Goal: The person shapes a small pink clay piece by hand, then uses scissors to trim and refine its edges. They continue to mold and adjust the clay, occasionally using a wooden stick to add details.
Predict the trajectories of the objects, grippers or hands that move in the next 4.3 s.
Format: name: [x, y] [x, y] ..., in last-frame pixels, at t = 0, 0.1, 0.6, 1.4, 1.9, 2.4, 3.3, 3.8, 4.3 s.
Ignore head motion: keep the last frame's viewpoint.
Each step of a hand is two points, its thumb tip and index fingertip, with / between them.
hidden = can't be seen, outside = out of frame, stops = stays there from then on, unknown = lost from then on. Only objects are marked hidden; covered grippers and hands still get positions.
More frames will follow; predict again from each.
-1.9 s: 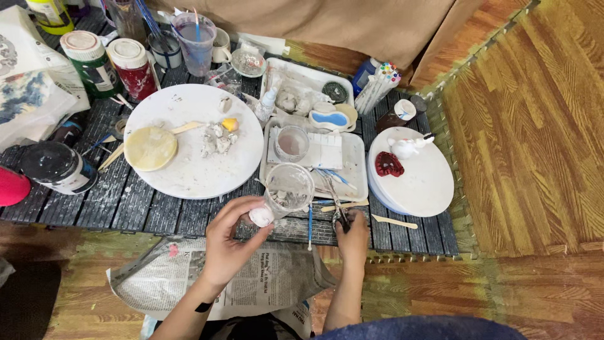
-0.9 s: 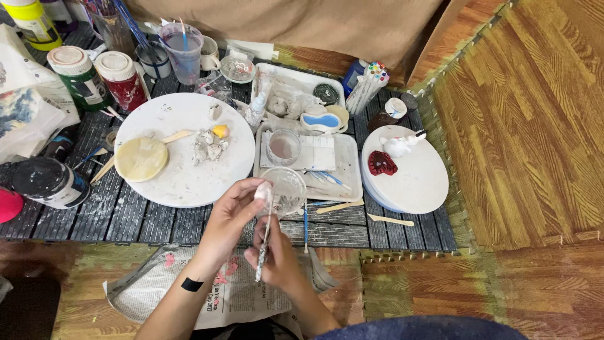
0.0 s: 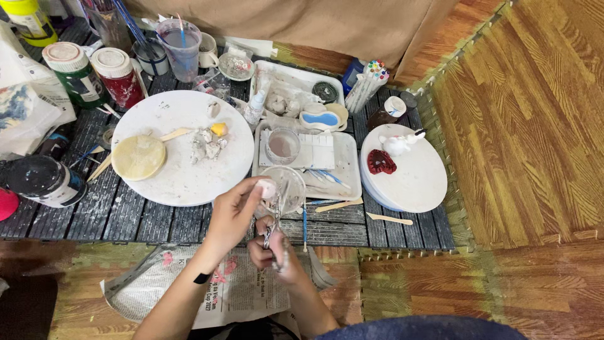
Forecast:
small pale pink clay piece: [267, 189] [264, 185] [275, 192] [276, 200] [276, 201] [276, 210] [260, 206] [252, 201] [269, 213]
metal scissors with patterned handles: [277, 225] [277, 225] [285, 235] [311, 227] [310, 223] [319, 214] [323, 211] [303, 246] [317, 229]
left hand: [263, 190]/[268, 178] [257, 186]/[265, 175] [266, 194]/[271, 182] [275, 214]/[264, 202] [278, 217]/[266, 203] [280, 225]/[282, 197] [260, 214]/[262, 197] [248, 203]/[253, 195] [266, 223]/[268, 202]
right hand: [283, 231]/[259, 234] [281, 232]/[260, 234] [274, 243]/[271, 238] [286, 209]/[308, 213] [283, 215]/[303, 214] [287, 215]/[305, 212] [291, 217]/[309, 211] [280, 250]/[295, 247] [288, 224]/[309, 223]

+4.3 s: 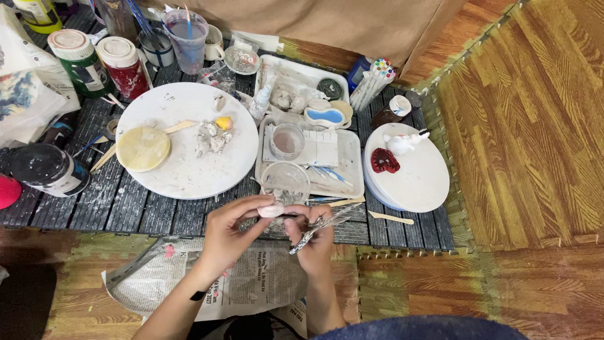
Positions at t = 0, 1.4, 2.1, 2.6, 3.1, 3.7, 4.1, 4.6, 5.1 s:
small pale pink clay piece: [271, 211] [278, 207] [280, 208] [269, 211] [267, 216] [268, 218] [267, 196] [276, 196] [276, 189]
metal scissors with patterned handles: [319, 228] [312, 236] [305, 228] [309, 238] [318, 234] [317, 226] [297, 238] [284, 229] [282, 218]
left hand: [268, 220]/[270, 200] [275, 224]/[273, 210] [275, 224]/[274, 210] [265, 227]/[264, 196] [258, 220]/[271, 199] [258, 219]/[272, 201] [262, 206]/[263, 186] [276, 209]/[273, 188] [279, 198]/[274, 182]
right hand: [289, 222]/[311, 221] [286, 218]/[309, 225] [283, 218]/[305, 218] [281, 234]/[301, 230] [283, 225]/[311, 225] [288, 219]/[308, 221] [287, 253]/[280, 242] [288, 247]/[263, 234] [280, 220]/[269, 237]

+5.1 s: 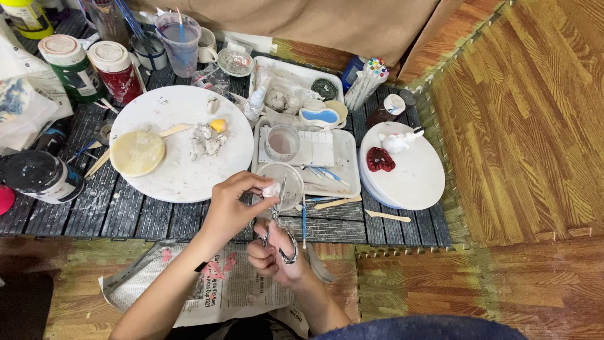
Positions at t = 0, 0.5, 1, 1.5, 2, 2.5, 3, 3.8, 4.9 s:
small pale pink clay piece: [271, 190] [267, 185] [266, 184] [264, 181] [269, 183] [262, 173] [269, 187] stops
left hand: [274, 199]/[268, 183] [271, 194]/[265, 179] [267, 191]/[266, 175] [270, 188]/[263, 174] [273, 191]/[270, 176] [266, 185]/[266, 165] [265, 202]/[268, 175] [266, 195]/[270, 173] [268, 197]/[270, 179]
right hand: [275, 221]/[265, 238] [272, 218]/[267, 238] [288, 214]/[254, 230] [276, 210]/[266, 231] [284, 208]/[268, 229] [285, 214]/[257, 231] [288, 225]/[253, 233] [262, 223]/[271, 236] [276, 216]/[263, 228]

